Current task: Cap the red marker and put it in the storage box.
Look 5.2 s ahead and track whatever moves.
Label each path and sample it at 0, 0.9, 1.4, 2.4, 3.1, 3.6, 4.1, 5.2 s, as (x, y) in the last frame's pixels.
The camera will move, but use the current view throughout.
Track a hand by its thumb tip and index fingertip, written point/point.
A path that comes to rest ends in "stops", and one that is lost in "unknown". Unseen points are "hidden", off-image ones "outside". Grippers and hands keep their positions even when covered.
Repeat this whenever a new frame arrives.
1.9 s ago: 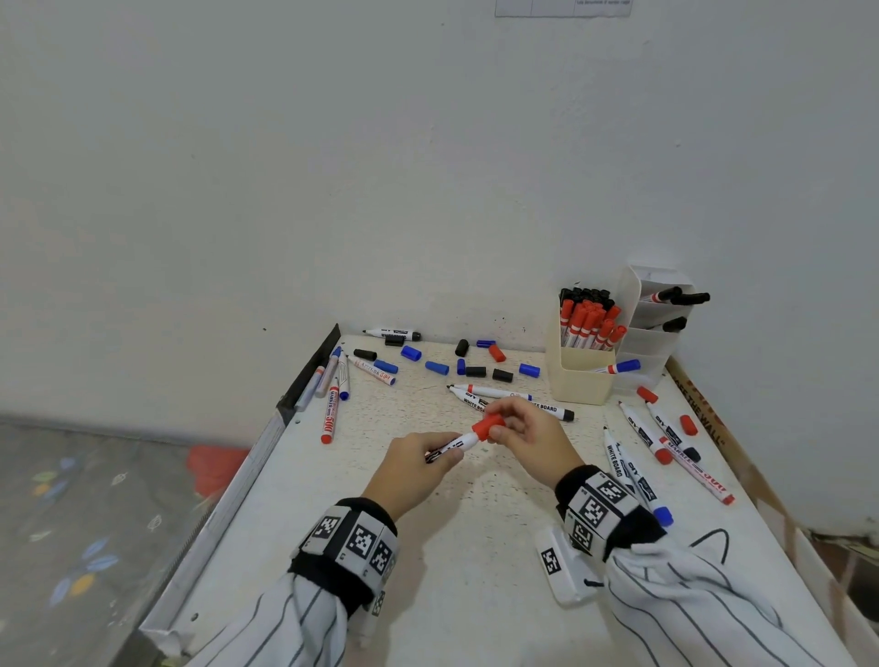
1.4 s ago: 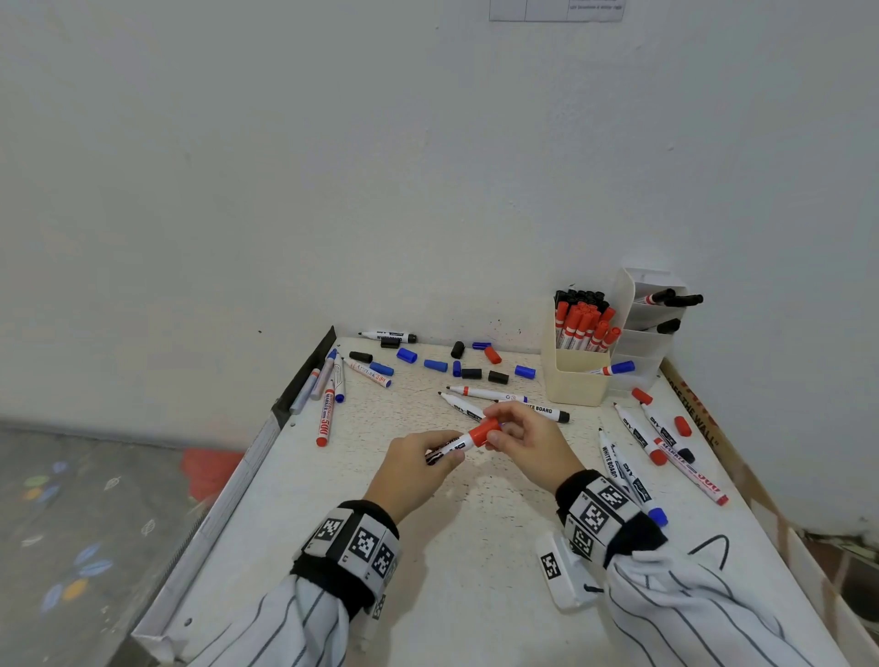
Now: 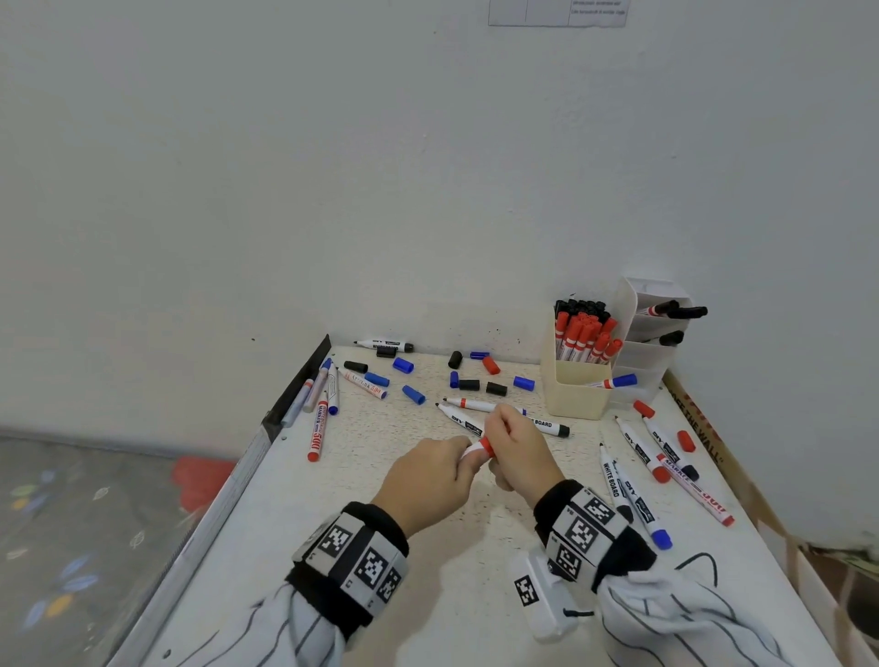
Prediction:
red whiteboard marker: (475, 450) (607, 358) (661, 356) (640, 364) stops
red marker with red lettering: (317, 429) (321, 407) (360, 394) (419, 406) (431, 408) (436, 409) (453, 415) (562, 445)
red marker cap: (685, 440) (685, 440) (685, 440) (685, 440) (685, 440) (675, 423) (665, 404) (582, 442)
left hand: (483, 443)/(468, 464) (336, 433)/(322, 420) (363, 414)/(346, 400) (416, 411)/(416, 408) (431, 412)/(427, 405) (435, 415)/(435, 408) (449, 421)/(453, 412) (533, 436)/(544, 441)
right hand: (487, 413)/(491, 436) (628, 337)/(632, 319) (682, 357)/(688, 347) (660, 362)/(660, 359) (584, 459)/(582, 450) (668, 432)/(677, 429) (660, 399)/(656, 403) (575, 414)/(579, 449)

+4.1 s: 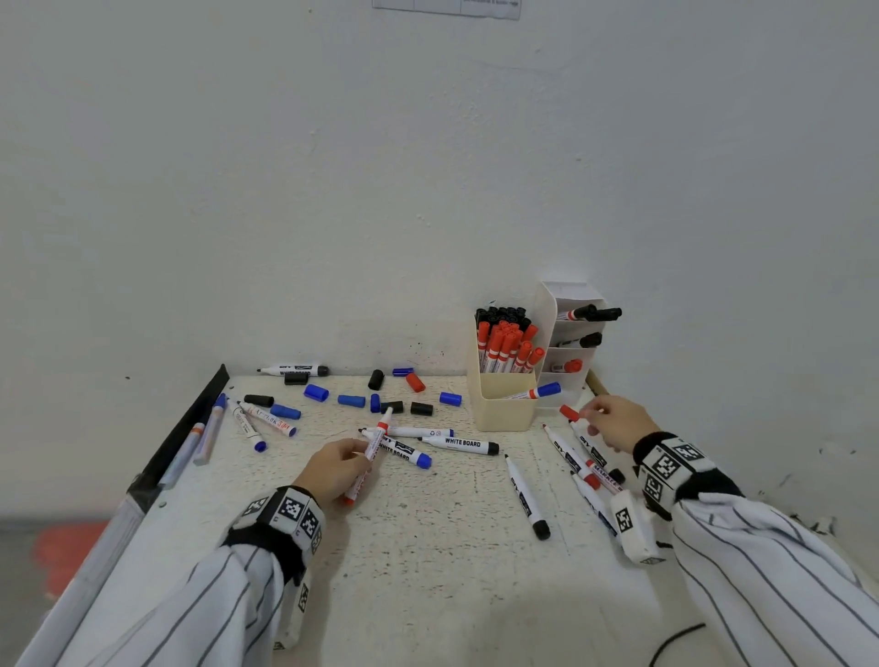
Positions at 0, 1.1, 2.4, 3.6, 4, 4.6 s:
red marker with red lettering: (368, 454) (478, 478) (475, 339) (477, 334) (491, 326) (488, 338)
red marker cap: (588, 413) (507, 472) (460, 321) (469, 314) (494, 314) (490, 325)
red marker with red lettering: (616, 489) (616, 489) (598, 472) (578, 442) (577, 441) (580, 434)
left hand: (367, 457)/(373, 444) (457, 469)/(470, 471) (472, 333)/(469, 317) (474, 325)/(475, 312) (490, 325)/(492, 307) (491, 330)/(488, 316)
right hand: (583, 407)/(579, 411) (499, 441)/(506, 478) (615, 482)/(610, 469) (591, 428)/(595, 443) (597, 427)/(597, 441) (596, 422)/(597, 435)

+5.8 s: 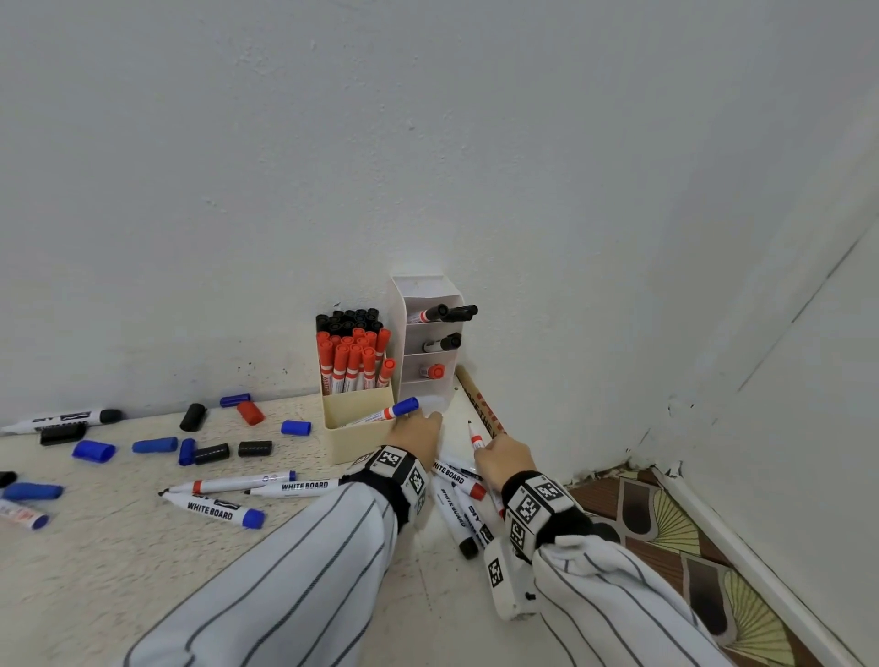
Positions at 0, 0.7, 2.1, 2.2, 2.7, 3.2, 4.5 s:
red marker with red lettering: (478, 444) (447, 446) (169, 616) (176, 611) (331, 394) (362, 364) (358, 348)
red marker cap: hidden (396, 455) (156, 611) (164, 605) (350, 363) (371, 333) (362, 317)
blue whiteboard marker: (214, 509) (214, 509) (214, 509) (214, 509) (195, 505) (166, 510) (157, 484)
left hand: (421, 437)/(430, 422) (389, 436)/(386, 426) (108, 596)/(97, 530) (125, 589)/(120, 512) (235, 532)/(239, 509) (190, 536)/(179, 534) (153, 509)/(144, 484)
right hand: (484, 447)/(489, 447) (451, 442)/(448, 456) (135, 628)/(148, 628) (145, 621)/(156, 626) (329, 381)/(335, 356) (362, 339)/(359, 327) (357, 318)/(364, 313)

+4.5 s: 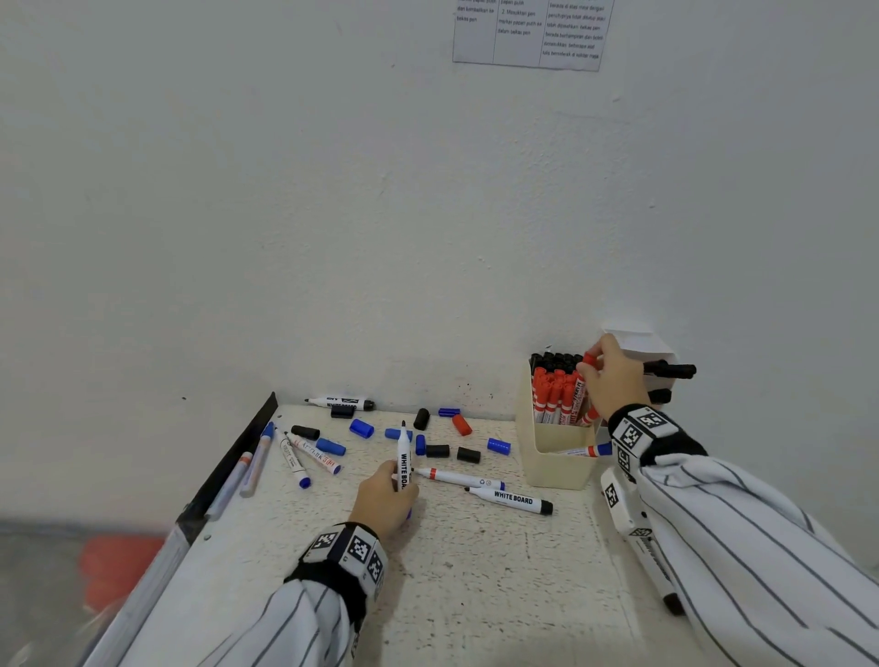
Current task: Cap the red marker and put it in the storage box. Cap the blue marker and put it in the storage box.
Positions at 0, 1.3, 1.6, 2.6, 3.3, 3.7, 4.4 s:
red marker cap: (589, 360) (588, 376) (591, 379) hidden hidden hidden hidden
blue whiteboard marker: (404, 463) (405, 462) (411, 473) (406, 456) (420, 455) (419, 483) (422, 509)
blue marker cap: (499, 446) (499, 446) (499, 446) hidden (471, 419) (442, 471) (446, 502)
left hand: (412, 480)/(401, 460) (413, 475)/(405, 461) (407, 464)/(410, 464) (400, 461)/(402, 459) (411, 465)/(413, 450) (416, 484)/(424, 477) (426, 506)/(420, 511)
right hand: (584, 361)/(592, 358) (579, 404)/(577, 376) (562, 425)/(570, 379) (491, 457)/(491, 442) (466, 425)/(469, 406) (443, 456)/(443, 468) (441, 467)/(445, 490)

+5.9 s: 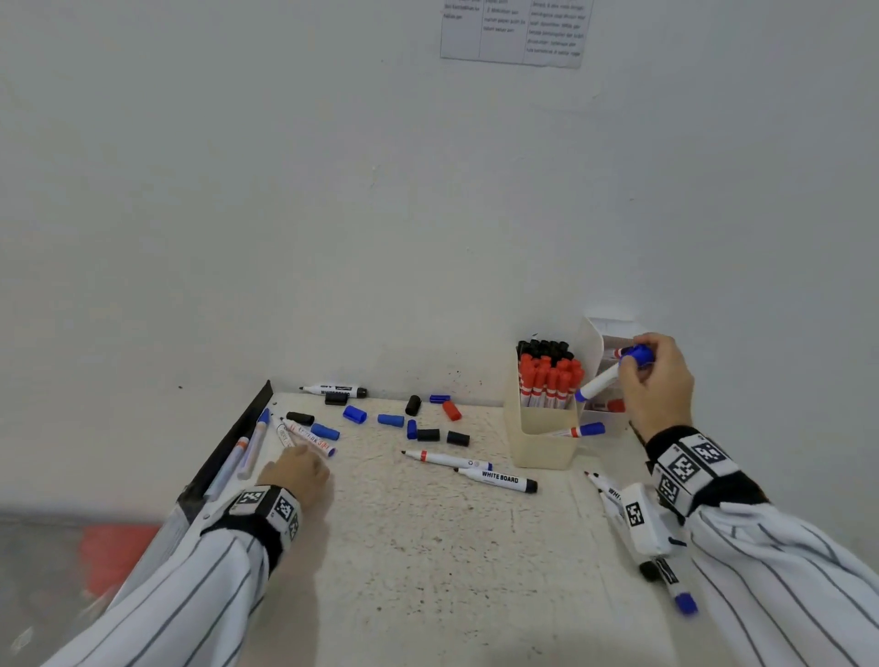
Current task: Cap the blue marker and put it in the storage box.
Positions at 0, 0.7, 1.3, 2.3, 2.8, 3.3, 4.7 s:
blue whiteboard marker: (610, 375) (612, 404) (591, 403) stops
blue marker cap: (637, 355) (628, 403) (594, 403) stops
slim blue marker: (287, 437) (312, 448) (334, 457) (346, 453) (347, 452) (353, 435) (378, 446)
slim dark blue cap: (439, 399) (439, 399) (439, 399) (439, 399) (435, 406) (424, 382) (405, 432)
left hand: (323, 463)/(316, 462) (298, 469)/(279, 443) (339, 454)/(322, 432) (343, 458)/(340, 431) (347, 456)/(342, 430) (350, 445)/(352, 431) (375, 450)/(380, 438)
right hand: (631, 358)/(632, 342) (624, 408)/(623, 394) (606, 407)/(595, 398) (444, 417)/(440, 405) (433, 417)/(436, 409) (424, 385)/(419, 376) (405, 421)/(407, 436)

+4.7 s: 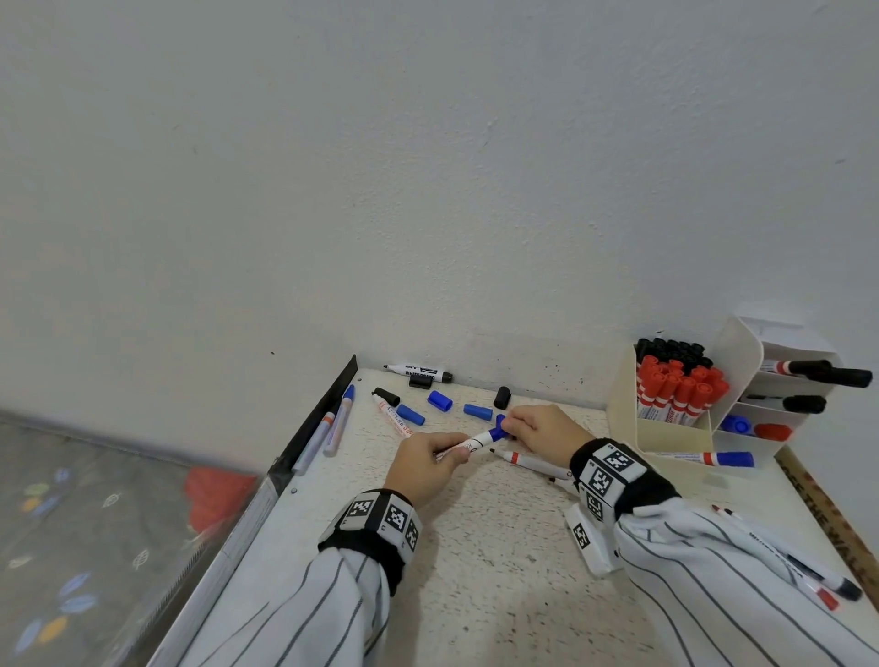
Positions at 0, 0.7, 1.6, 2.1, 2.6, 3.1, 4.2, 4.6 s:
slim blue marker: (470, 444) (481, 441) (490, 453) (475, 437) (484, 425) (505, 435) (729, 441) (734, 435)
slim dark blue cap: (500, 432) (506, 429) (507, 447) (505, 433) (527, 424) (537, 418) (741, 431) (746, 431)
blue marker with red lettering: (394, 419) (394, 419) (394, 419) (394, 419) (424, 480) (422, 430) (430, 429) (419, 427)
left hand: (465, 447)/(470, 434) (471, 444)/(480, 437) (473, 450)/(470, 478) (428, 419)/(437, 412) (411, 434)/(404, 433) (425, 438)/(421, 421) (440, 436)/(432, 412) (426, 430)/(418, 406)
right hand: (500, 419)/(503, 438) (499, 432)/(494, 434) (500, 427)/(512, 457) (506, 415)/(508, 445) (521, 408)/(531, 438) (526, 408)/(531, 425) (747, 432)/(750, 424) (617, 403)/(606, 397)

